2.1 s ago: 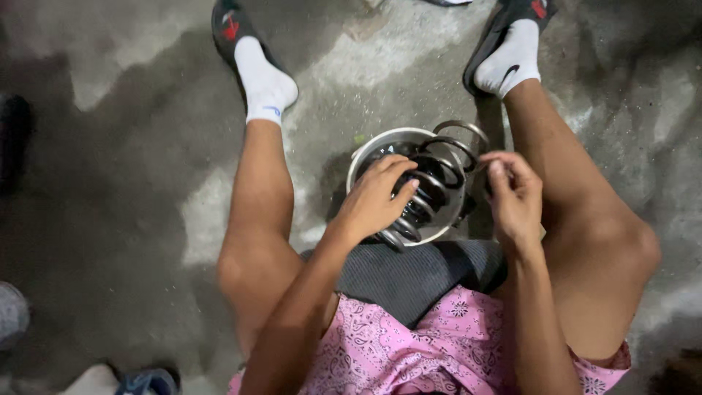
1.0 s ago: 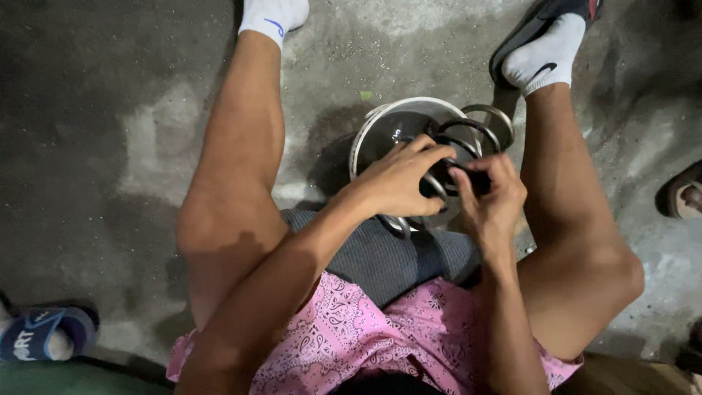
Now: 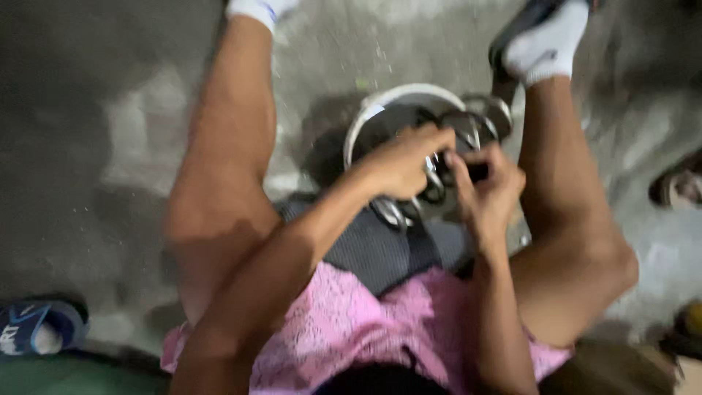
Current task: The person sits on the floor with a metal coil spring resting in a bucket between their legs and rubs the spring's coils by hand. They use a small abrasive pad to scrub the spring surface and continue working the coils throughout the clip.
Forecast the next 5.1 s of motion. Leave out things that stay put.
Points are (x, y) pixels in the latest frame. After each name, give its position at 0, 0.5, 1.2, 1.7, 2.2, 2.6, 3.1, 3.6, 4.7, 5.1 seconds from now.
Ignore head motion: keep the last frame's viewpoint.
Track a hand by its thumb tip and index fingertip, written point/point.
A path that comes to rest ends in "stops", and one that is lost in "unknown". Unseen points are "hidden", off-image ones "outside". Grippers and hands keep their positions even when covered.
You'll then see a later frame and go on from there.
small dark folded abrasive pad: (472, 170) (483, 191) (511, 185) (474, 173) (480, 179) (471, 170) (490, 187) (476, 171) (470, 167) (485, 176)
left hand: (418, 170)/(447, 151) (423, 169)/(447, 152) (423, 166)/(453, 146) (429, 166)/(452, 148) (424, 164)/(451, 147) (424, 163)/(446, 147) (427, 167)/(452, 148) (433, 171)/(446, 148) (427, 163)/(446, 146) (425, 170)/(448, 147)
right hand: (458, 168)/(471, 175) (461, 170)/(474, 175) (484, 170)/(499, 176) (462, 169)/(477, 178) (461, 166)/(473, 175) (459, 167)/(477, 175) (468, 164)/(481, 171) (460, 167)/(478, 175) (452, 162)/(470, 165) (461, 166)/(475, 169)

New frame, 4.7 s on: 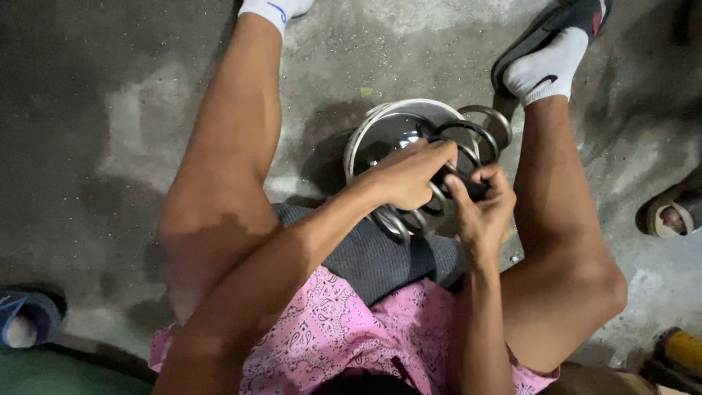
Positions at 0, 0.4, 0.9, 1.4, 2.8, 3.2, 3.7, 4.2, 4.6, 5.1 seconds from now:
metal coil spring: (443, 173) (443, 174) (441, 171) (440, 172) (439, 173) (428, 169) stops
small dark folded abrasive pad: (467, 185) (481, 195) (472, 182) (471, 181) (478, 190) (512, 194) (518, 193) (503, 183) (491, 174) (476, 177)
left hand: (426, 178)/(446, 163) (424, 185)/(447, 165) (424, 176)/(443, 158) (423, 177)/(447, 158) (422, 179)/(443, 161) (422, 169)/(432, 146) (438, 153)/(444, 140) (435, 191)/(437, 187) (427, 156)/(412, 159) (431, 159)/(421, 154)
right hand: (450, 179)/(468, 183) (459, 183)/(472, 188) (455, 176)/(475, 192) (454, 178)/(476, 190) (458, 185)/(462, 183) (498, 179)/(499, 181) (512, 182)/(510, 183) (508, 176)/(508, 172) (494, 172)/(492, 167) (485, 177)/(481, 171)

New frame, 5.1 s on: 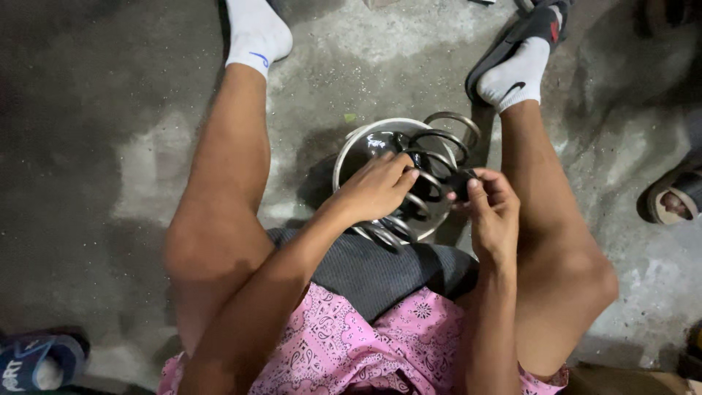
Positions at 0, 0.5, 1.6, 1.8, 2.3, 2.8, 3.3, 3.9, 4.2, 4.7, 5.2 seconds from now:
small dark folded abrasive pad: (463, 184) hidden (461, 172) (467, 190) (470, 202) (462, 201) (458, 201) (456, 197) (462, 206) (454, 196) (458, 198)
left hand: (416, 173)/(407, 169) (374, 125)/(377, 123) (420, 157)/(413, 139) (439, 215)/(435, 160) (421, 212)/(416, 169) (426, 217)/(417, 178) (428, 215)/(417, 177) (428, 218)/(416, 179) (430, 216)/(421, 176) stops
right hand: (471, 183)/(467, 178) (386, 157)/(385, 153) (464, 172)/(457, 163) (461, 181)/(460, 177) (453, 198)/(462, 194) (441, 194)/(452, 193) (439, 194)/(452, 196) (441, 193)/(453, 191) (440, 191)/(452, 194) (438, 193)/(447, 194) (439, 190)/(442, 177)

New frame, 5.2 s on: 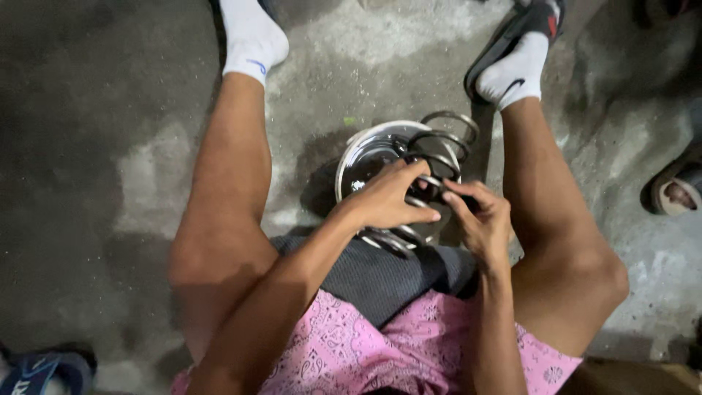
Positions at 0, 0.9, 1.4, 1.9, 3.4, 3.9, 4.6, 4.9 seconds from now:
left hand: (435, 220)/(424, 184) (446, 196)/(447, 187) (442, 195)/(436, 189) (447, 203)/(446, 199) (426, 216)/(422, 167) (430, 219)/(425, 170) stops
right hand: (441, 192)/(444, 179) (450, 202)/(459, 190) (451, 207)/(449, 199) (445, 209)/(447, 202) (454, 195)/(455, 190) (437, 189)/(448, 187) (436, 189)/(445, 186) (443, 190)/(449, 190)

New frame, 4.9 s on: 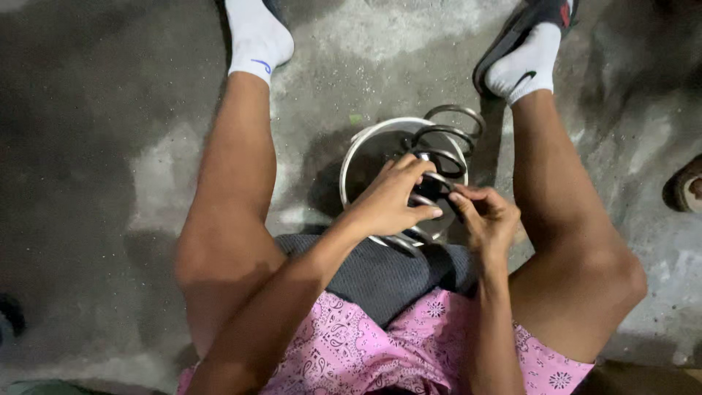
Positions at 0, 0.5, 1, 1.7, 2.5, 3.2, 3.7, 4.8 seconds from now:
small dark folded abrasive pad: (467, 202) (463, 194) (454, 189) (463, 204) (432, 190) (449, 198) (445, 193) (438, 192)
left hand: (437, 213)/(435, 169) (437, 213)/(434, 171) (432, 211)/(427, 168) (409, 206)/(415, 163) (418, 197)/(432, 196) (404, 181)/(407, 163) (419, 186)/(419, 179) (419, 170)/(409, 183)
right hand: (451, 187)/(457, 187) (446, 182)/(451, 180) (440, 183)/(445, 181) (448, 193)/(453, 184) (440, 186)/(424, 183) (434, 197)/(443, 190) (431, 195)/(445, 185) (425, 189)/(436, 186)

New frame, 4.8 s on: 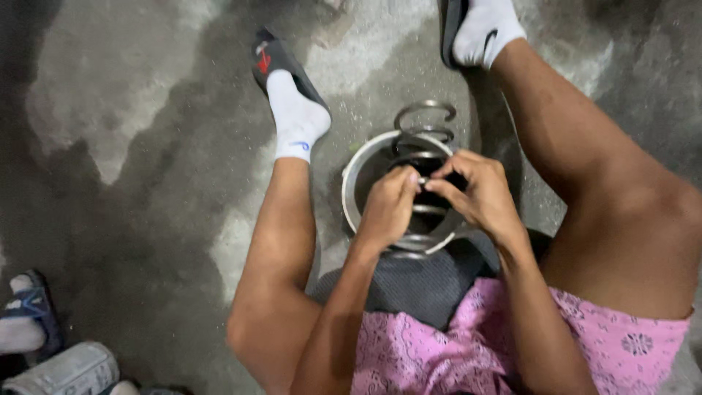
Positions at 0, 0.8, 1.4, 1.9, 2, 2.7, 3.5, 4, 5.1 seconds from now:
small dark folded abrasive pad: (446, 183) (440, 186) (438, 179) (458, 198) (464, 199) (448, 181) (437, 187) (434, 191) (420, 179)
left hand: (414, 172)/(414, 186) (410, 175)/(410, 191) (410, 172)/(414, 185) (438, 205)/(426, 182) (455, 229)/(444, 199) (438, 200)/(428, 182) (409, 184)/(405, 183) (418, 194)/(420, 186) (403, 190)/(408, 180)
right hand: (432, 186)/(442, 178) (426, 185)/(438, 178) (418, 184)/(430, 172) (467, 205)/(466, 198) (463, 211)/(467, 205) (462, 178)/(479, 171) (469, 176)/(471, 178) (439, 189)/(449, 181) (416, 209)/(410, 192)

